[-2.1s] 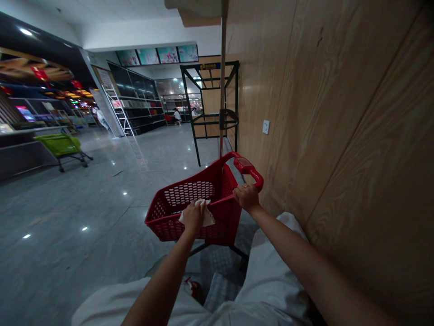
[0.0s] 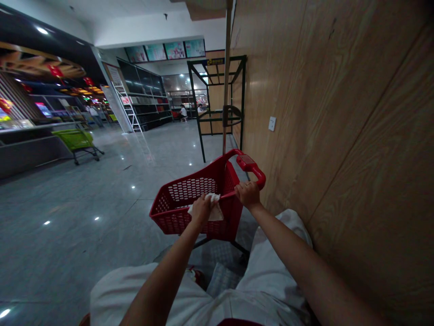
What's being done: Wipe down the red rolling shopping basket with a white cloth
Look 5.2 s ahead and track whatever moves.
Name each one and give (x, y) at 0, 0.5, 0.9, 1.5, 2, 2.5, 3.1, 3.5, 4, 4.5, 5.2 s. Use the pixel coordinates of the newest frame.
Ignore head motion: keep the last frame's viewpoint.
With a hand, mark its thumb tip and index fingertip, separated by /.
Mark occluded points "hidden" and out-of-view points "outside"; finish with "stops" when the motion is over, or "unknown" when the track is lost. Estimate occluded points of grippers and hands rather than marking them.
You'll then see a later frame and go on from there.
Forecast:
white cloth: (209, 207) (200, 212) (224, 202) (227, 203) (206, 212) (198, 215) (203, 213) (224, 205) (192, 216) (206, 213) (198, 215)
left hand: (216, 201)/(212, 198) (205, 206)/(203, 202) (230, 197)/(227, 191) (232, 190)/(230, 192) (212, 198)/(209, 202) (204, 206)/(199, 207) (207, 202)/(204, 205) (227, 193)/(224, 195) (196, 207)/(194, 207) (211, 206)/(208, 205) (201, 210)/(201, 206)
right hand: (235, 187)/(238, 190) (239, 187)/(241, 190) (235, 188)/(238, 190) (235, 188)/(238, 191) (235, 188)/(238, 192) (235, 188)/(237, 191) (236, 187)/(239, 190) (235, 188)/(238, 191) (243, 183)/(245, 186) (228, 203)/(228, 196) (228, 202)/(229, 195)

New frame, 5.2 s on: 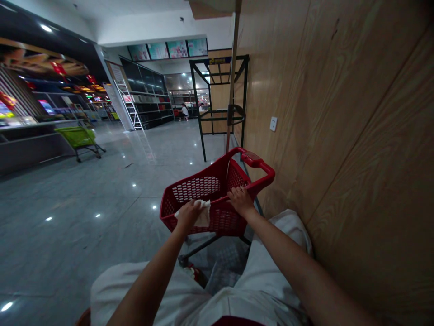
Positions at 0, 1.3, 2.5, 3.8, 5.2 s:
red rolling shopping basket: (213, 196) (212, 193) (223, 185) (227, 186) (227, 187)
white cloth: (197, 214) (201, 208) (205, 219) (215, 221) (216, 225)
left hand: (201, 208)/(200, 205) (206, 203)/(204, 200) (209, 214)/(210, 209) (220, 220)/(221, 213) (228, 226)/(223, 217)
right hand: (227, 201)/(228, 194) (225, 197)/(225, 191) (228, 204)/(226, 202) (227, 220)/(225, 216) (228, 222)/(227, 220)

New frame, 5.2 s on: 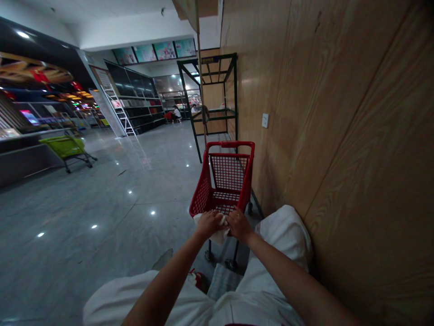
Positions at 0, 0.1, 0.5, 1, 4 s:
red rolling shopping basket: (224, 187) (224, 187) (223, 187) (223, 187) (210, 186)
white cloth: (214, 227) (211, 226) (213, 224) (203, 223) (220, 223)
left hand: (227, 228)/(221, 219) (219, 225)/(215, 218) (222, 224)/(220, 217) (206, 218)/(205, 214) (192, 201)/(186, 197)
right hand: (227, 223)/(225, 222) (229, 222)/(227, 222) (226, 221)/(223, 219) (228, 220)/(226, 219) (224, 206)/(221, 198)

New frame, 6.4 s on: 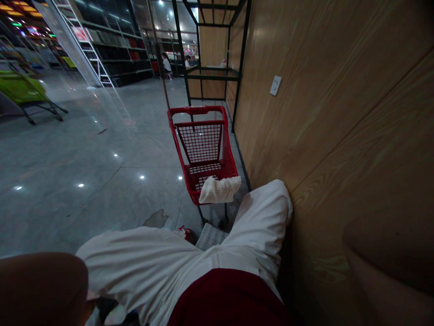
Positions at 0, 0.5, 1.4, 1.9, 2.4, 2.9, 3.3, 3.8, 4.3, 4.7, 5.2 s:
white cloth: (219, 189) (219, 189) (213, 191) (211, 191) (222, 186) (224, 189) (218, 191) (213, 193) (210, 195) (225, 193) (227, 190)

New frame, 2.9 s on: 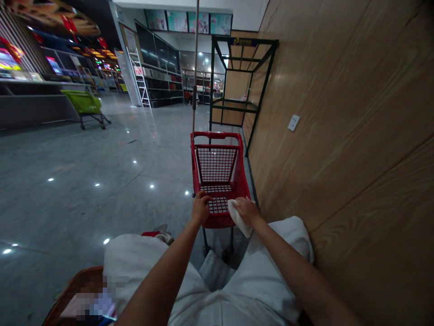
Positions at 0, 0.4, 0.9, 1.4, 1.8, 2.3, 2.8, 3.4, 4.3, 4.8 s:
white cloth: (239, 216) (233, 217) (227, 218) (227, 218) (242, 219) (243, 217) (229, 217) (232, 217) (241, 217) (230, 216)
right hand: (232, 204)/(230, 204) (226, 205)/(223, 196) (213, 220)/(212, 210) (219, 219)/(217, 211) (238, 217)/(233, 210) (235, 218)/(231, 210) (217, 220)/(215, 211) (215, 221)/(214, 212) (232, 219)/(229, 209) (215, 220)/(213, 211)

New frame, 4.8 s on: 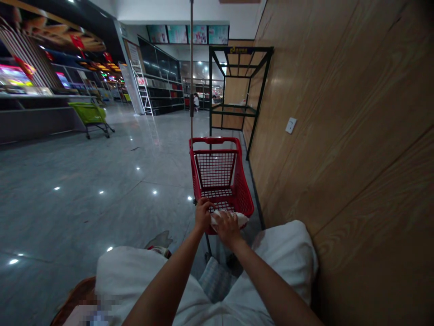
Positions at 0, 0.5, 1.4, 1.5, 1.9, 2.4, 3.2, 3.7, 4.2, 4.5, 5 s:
white cloth: (230, 220) (237, 216) (230, 222) (241, 219) (235, 221) (246, 221) (241, 218) (238, 225) (226, 225) (241, 223) (231, 226)
right hand: (215, 224)/(214, 215) (223, 222)/(221, 213) (223, 224)/(220, 215) (235, 222)/(231, 213) (221, 223)/(219, 216) (240, 221)/(235, 214) (227, 221)/(225, 216) (233, 221)/(231, 216) (212, 225)/(210, 219) (239, 219)/(235, 215) (223, 225)/(220, 218)

